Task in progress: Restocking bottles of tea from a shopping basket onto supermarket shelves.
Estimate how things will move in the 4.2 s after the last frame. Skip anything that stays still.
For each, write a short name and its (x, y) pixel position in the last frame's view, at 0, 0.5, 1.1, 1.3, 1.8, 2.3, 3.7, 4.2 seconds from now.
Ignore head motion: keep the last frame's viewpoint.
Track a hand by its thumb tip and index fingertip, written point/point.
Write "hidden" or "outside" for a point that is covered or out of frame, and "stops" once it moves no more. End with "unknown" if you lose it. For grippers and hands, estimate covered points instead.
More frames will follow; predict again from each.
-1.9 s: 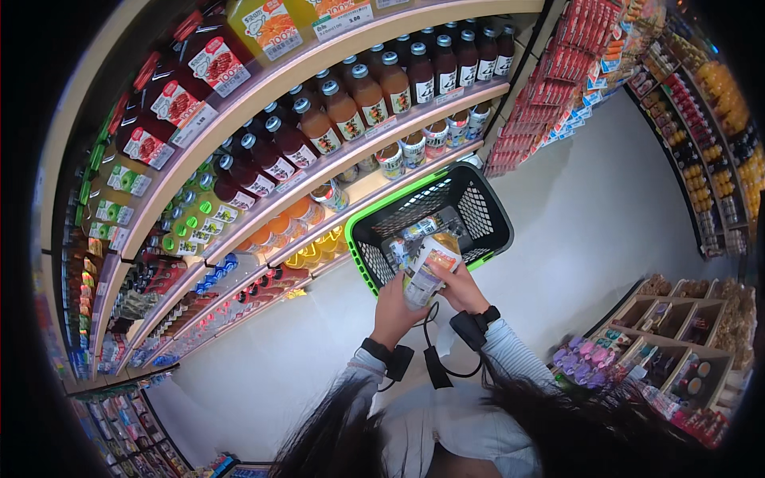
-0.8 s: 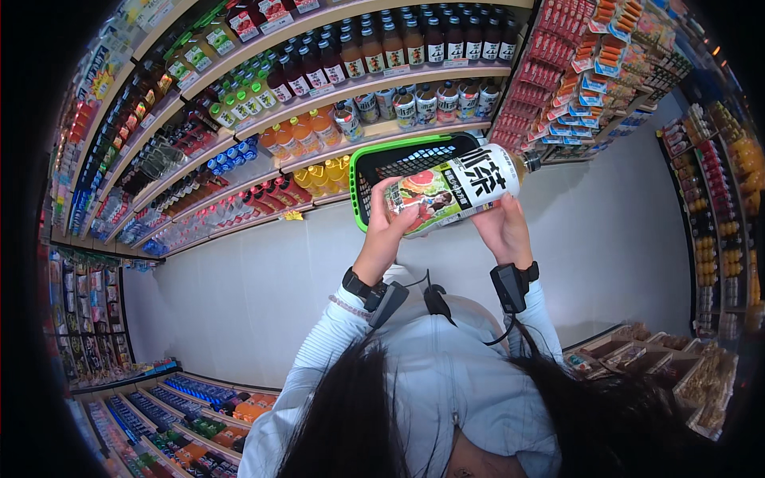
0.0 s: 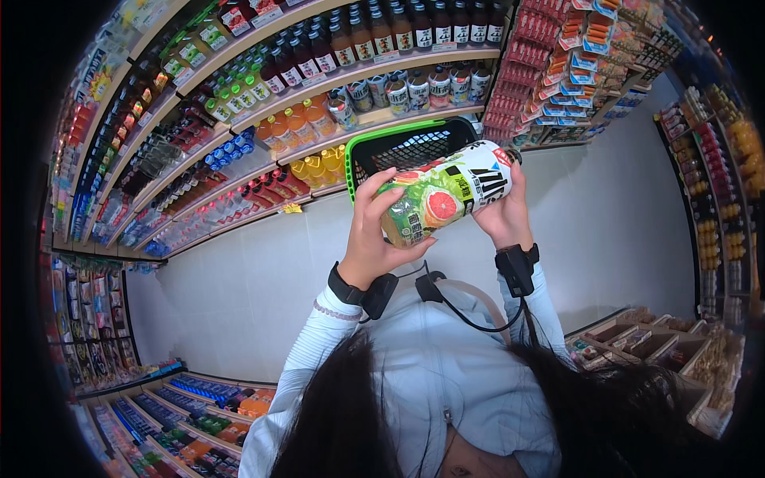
green-label grapefruit iced tea bottle: (448, 194) (452, 186) (456, 193) (448, 194) (443, 201) (446, 209) (381, 145) (364, 109)
left hand: (430, 235)/(400, 182) (388, 206)/(384, 173) (412, 219)/(386, 169) (416, 227)/(377, 169) (421, 239)/(384, 183) (422, 245)/(396, 192) (387, 162)/(376, 140) (379, 116)/(357, 104)
right hand: (518, 159)/(480, 146) (520, 170)/(495, 144) (542, 164)/(499, 142) (534, 158)/(493, 142) (516, 159)/(477, 150) (508, 176)/(476, 169) (383, 146)/(396, 134) (398, 144)/(401, 143)

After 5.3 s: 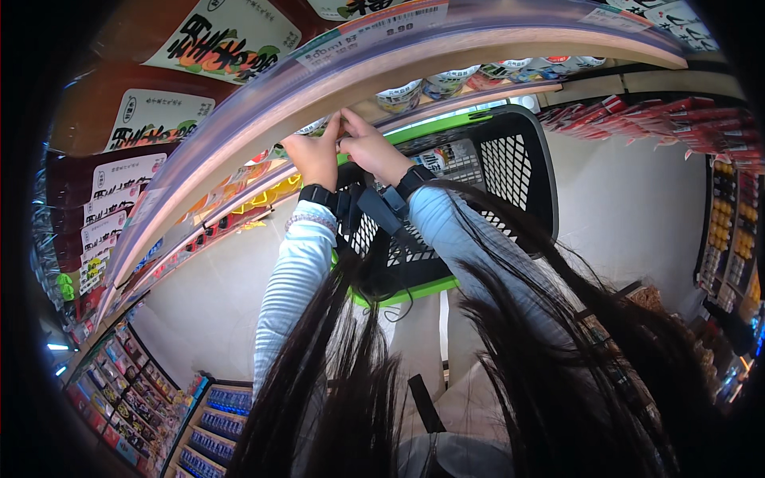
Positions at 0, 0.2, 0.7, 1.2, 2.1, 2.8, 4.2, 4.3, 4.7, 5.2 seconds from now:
green-label grapefruit iced tea bottle: (318, 129) (317, 126) (323, 122) (319, 110) stops
blue-label lemon iced tea bottle: (430, 160) (430, 160) (430, 160) hidden hidden hidden (439, 153) (439, 156) (429, 172) (470, 202)
green-label iced tea bottle: (399, 96) (399, 96) (399, 96) (399, 96) hidden (427, 89) hidden hidden hidden (414, 79)
left hand: (348, 108)/(285, 105) (343, 114)/(285, 109) (332, 120)/(283, 113) (400, 127)/(350, 112) unknown
right hand: (341, 138)/(347, 100) (335, 135)/(334, 102) (339, 136)/(339, 108) (433, 98)/(453, 80) (420, 67)/(437, 60) (433, 62)/(436, 58) (433, 170)/(434, 172) (445, 152)/(443, 162) (442, 171)/(442, 160) (498, 200)/(500, 192)

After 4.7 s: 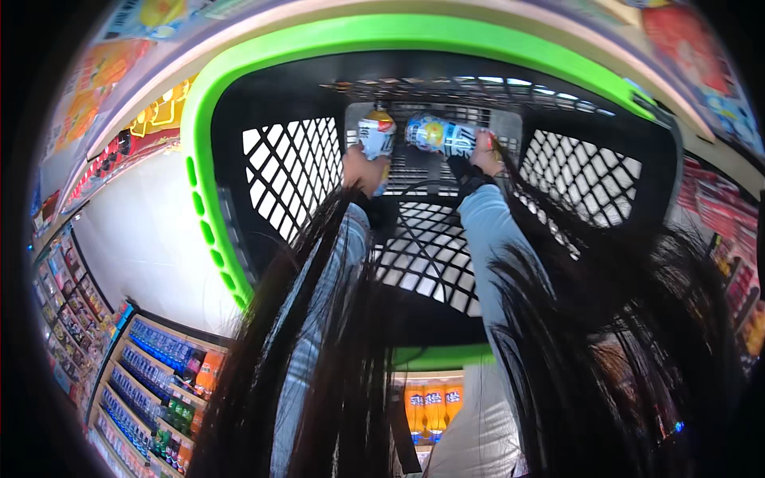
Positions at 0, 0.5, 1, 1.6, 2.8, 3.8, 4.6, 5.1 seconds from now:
blue-label lemon iced tea bottle: (448, 137) (542, 242) (505, 474) hidden hidden hidden hidden hidden
left hand: (384, 154)/(361, 145) (453, 189)/(476, 201) outside/(437, 450) unknown
right hand: (467, 143)/(474, 129) (587, 259)/(589, 242) outside/(586, 440) unknown

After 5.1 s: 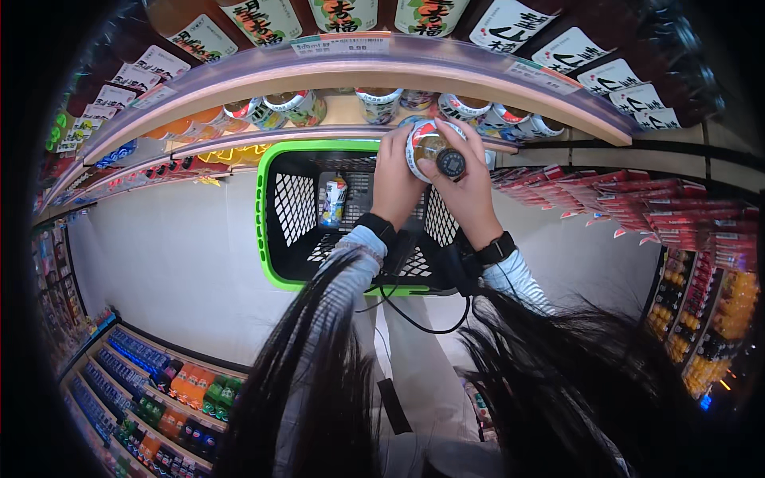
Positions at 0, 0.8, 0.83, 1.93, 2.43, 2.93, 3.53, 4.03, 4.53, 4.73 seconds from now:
blue-label lemon iced tea bottle: (432, 149) (426, 115) (427, 114) (427, 99) (422, 99) (413, 103) (423, 103) (420, 101) (422, 101) hidden
green-label iced tea bottle: (379, 104) (379, 104) (379, 104) (379, 104) (379, 104) (379, 104) (379, 104) (379, 104) (379, 104) (351, 99)
left hand: (426, 158)/(410, 124) (426, 134)/(403, 96) (426, 133)/(403, 95) (428, 114)/(402, 97) (422, 113)/(395, 95) (411, 120)/(388, 104) (424, 118)/(398, 102) (422, 120)/(398, 102) (380, 125)/(360, 110) (369, 114)/(330, 96)
right hand: (420, 163)/(436, 121) (414, 110)/(426, 93) (414, 107)/(426, 92) (415, 83)/(427, 70) (405, 86)/(416, 73) (402, 93)/(413, 85) (422, 89)/(431, 78) (419, 101)/(429, 88) (439, 86)/(438, 70) unknown

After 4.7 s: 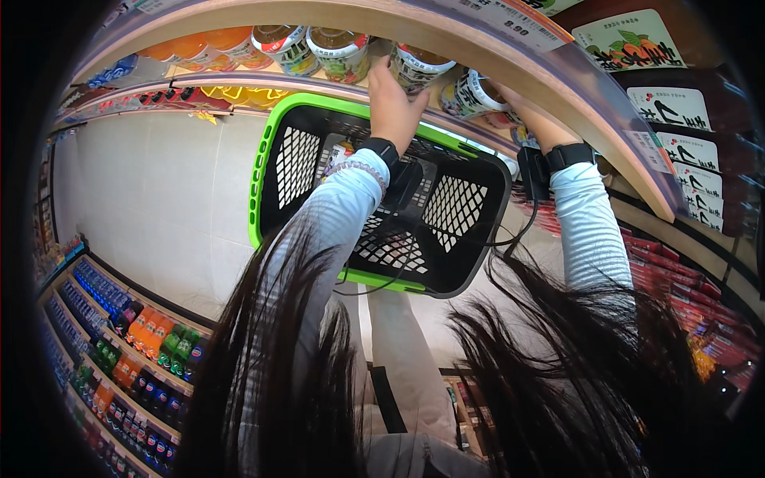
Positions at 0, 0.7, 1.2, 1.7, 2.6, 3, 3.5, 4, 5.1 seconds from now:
green-label iced tea bottle: (420, 68) (393, 64) stops
red-label iced tea bottle: hidden hidden hidden hidden (530, 105) (531, 111) (525, 111) (515, 116) (526, 108)
left hand: (426, 89)/(390, 55) (414, 75)/(367, 50) (413, 73)/(366, 48) (421, 101)/(372, 77) (522, 125)/(505, 86) (523, 131)/(505, 96) (523, 139)/(499, 99) (385, 214)/(374, 200) (405, 196)/(402, 190)

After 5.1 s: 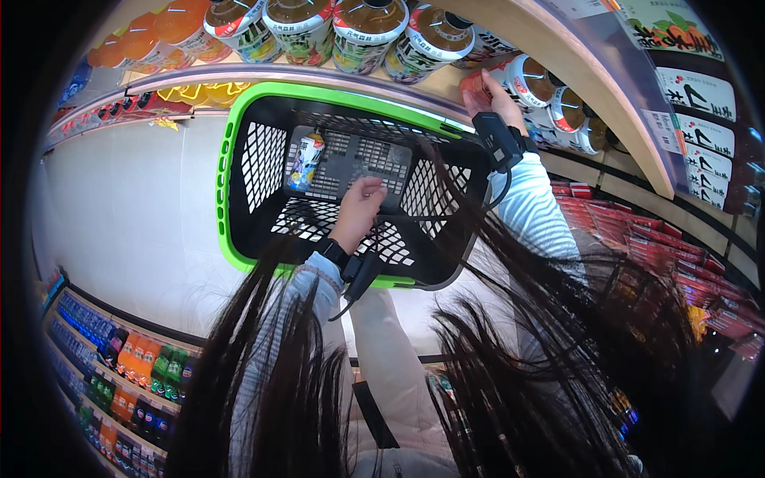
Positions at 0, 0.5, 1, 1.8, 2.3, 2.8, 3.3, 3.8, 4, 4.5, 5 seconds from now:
blue-label lemon iced tea bottle: (306, 161) (306, 161) (306, 161) (305, 155) (315, 156) (330, 180) (326, 239) (329, 352) (364, 440) outside outside
left hand: (385, 186)/(381, 180) (372, 190)/(370, 182) (368, 192)/(365, 184) (310, 159)/(292, 155) (318, 187)/(308, 173) (322, 177)/(312, 175) (334, 241)/(335, 207) (339, 364)/(334, 307) (375, 453)/(373, 402) outside outside
right hand: (485, 68)/(480, 76) (496, 57)/(491, 59) (502, 58)/(494, 60) (338, 157)/(339, 162) (306, 162)/(312, 158) (329, 182)/(327, 184) (333, 246)/(333, 229) (327, 361)/(336, 316) (359, 432)/(378, 387) outside outside

